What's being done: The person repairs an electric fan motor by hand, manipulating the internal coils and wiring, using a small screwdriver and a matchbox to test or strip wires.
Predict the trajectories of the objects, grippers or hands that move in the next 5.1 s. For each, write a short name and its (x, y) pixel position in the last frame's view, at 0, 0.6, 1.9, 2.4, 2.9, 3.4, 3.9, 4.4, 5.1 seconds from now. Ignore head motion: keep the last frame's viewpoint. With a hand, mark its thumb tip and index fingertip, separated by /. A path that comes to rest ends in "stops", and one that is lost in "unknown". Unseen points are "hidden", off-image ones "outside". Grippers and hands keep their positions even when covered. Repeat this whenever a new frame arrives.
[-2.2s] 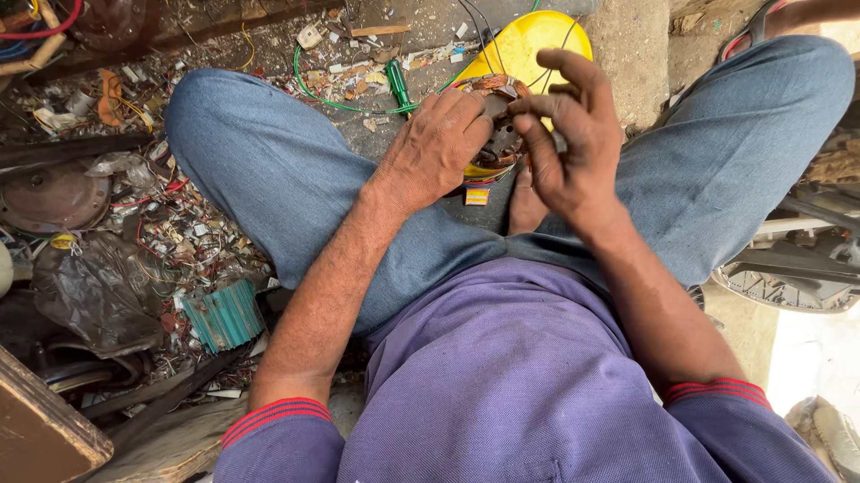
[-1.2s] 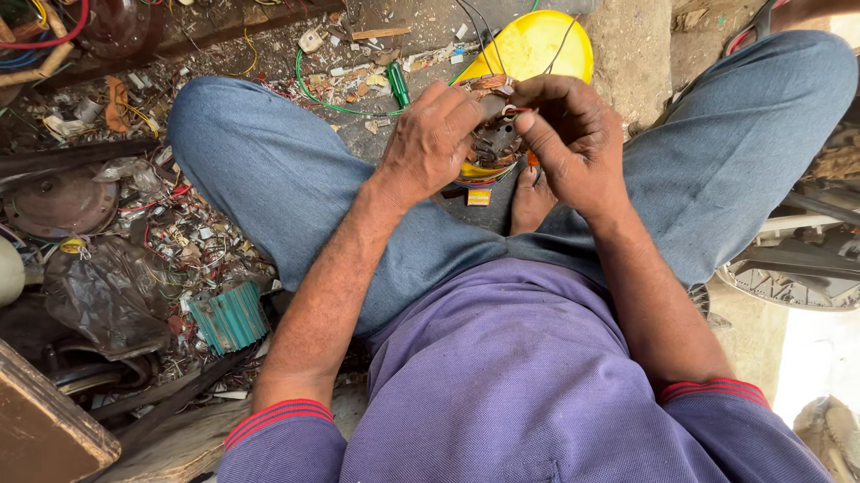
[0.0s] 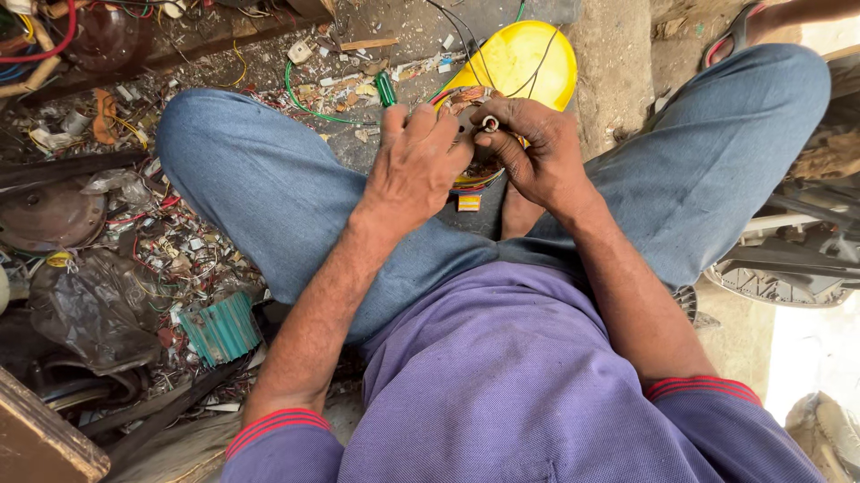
fan motor stator with copper coils: (474, 131) (470, 131) (473, 173) (473, 165) (478, 165) (500, 141) (474, 140) (481, 141) (477, 148)
left hand: (456, 158)/(455, 160) (456, 164)/(453, 164) (430, 189)/(443, 184) (458, 176)/(459, 154) (458, 157)/(448, 153) (491, 153)/(489, 126) (480, 165)/(476, 163) (489, 152)/(482, 153) (488, 164)/(482, 160)
right hand: (480, 138)/(481, 112) (480, 140)/(480, 118) (476, 171)/(470, 143) (481, 163)/(481, 140) (481, 161)/(478, 135) (516, 133)/(509, 111) (498, 134)/(497, 125) (495, 139)/(496, 123) (482, 144)/(481, 131)

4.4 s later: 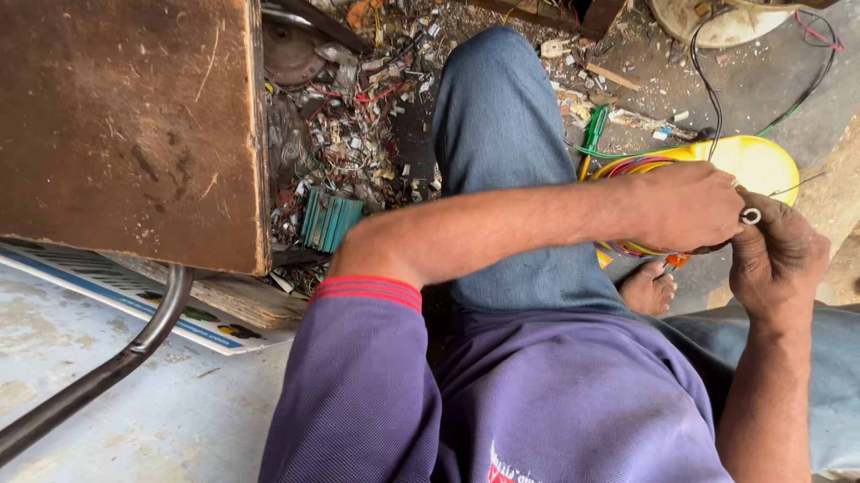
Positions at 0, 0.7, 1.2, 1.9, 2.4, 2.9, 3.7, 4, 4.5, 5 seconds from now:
small crumpled dirty rag: hidden hidden hidden (690, 225) (687, 227) (690, 200) hidden hidden hidden hidden
left hand: (710, 234)/(699, 230) (692, 243)/(686, 235) (692, 200)/(688, 205) (677, 236)/(705, 219) (680, 224)/(699, 222) (695, 207)/(703, 205) (688, 222)/(699, 223) (694, 230)/(692, 223) (679, 224)/(669, 219) (644, 237)/(647, 233)
right hand: (736, 226)/(743, 213) (714, 222)/(719, 210) (735, 244)/(752, 230) (678, 253)/(689, 248) (667, 257)/(682, 248) (674, 259)/(685, 251) (731, 238)/(768, 216) (738, 230)/(766, 207) (726, 232)/(756, 208) (733, 233)/(763, 205)

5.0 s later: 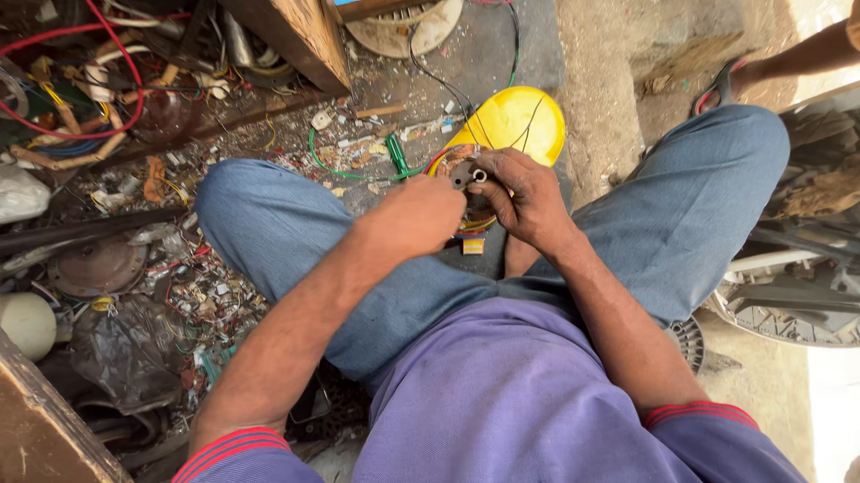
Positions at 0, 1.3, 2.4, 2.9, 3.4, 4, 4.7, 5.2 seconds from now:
left hand: (438, 224)/(440, 218) (163, 272)/(166, 265) (477, 178)/(484, 155) (437, 152)/(437, 126) (412, 160)/(411, 147) (434, 173)/(430, 156) (446, 210)/(455, 194) (410, 174)/(426, 166)
right hand: (475, 188)/(474, 157) (474, 177)/(485, 160) (521, 195)/(528, 182) (500, 203)/(509, 180) (490, 225)/(498, 215) (489, 165)/(491, 154) (488, 217)/(483, 193) (503, 200)/(497, 181)

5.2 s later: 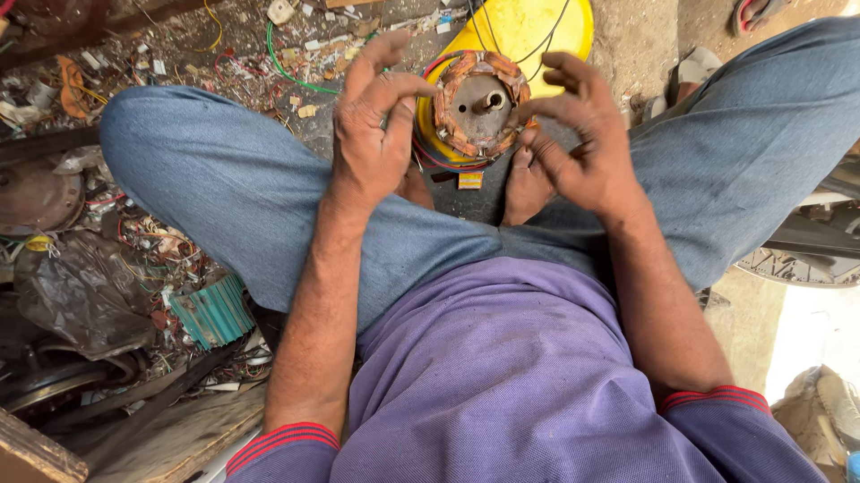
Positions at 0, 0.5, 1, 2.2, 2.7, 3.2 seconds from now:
fan motor stator with copper coils: (480, 103) (483, 110) (483, 104) (480, 104) (482, 101) (473, 87)
left hand: (407, 101)/(428, 91) (460, 114)/(450, 74) (429, 70)/(431, 52) (458, 130)/(472, 120) (466, 131)/(473, 113) (476, 115)/(472, 65)
right hand: (524, 140)/(521, 114) (520, 136)/(515, 108) (523, 103)/(535, 70) (512, 130)/(501, 115) (519, 128)/(510, 115) (506, 132)/(507, 93)

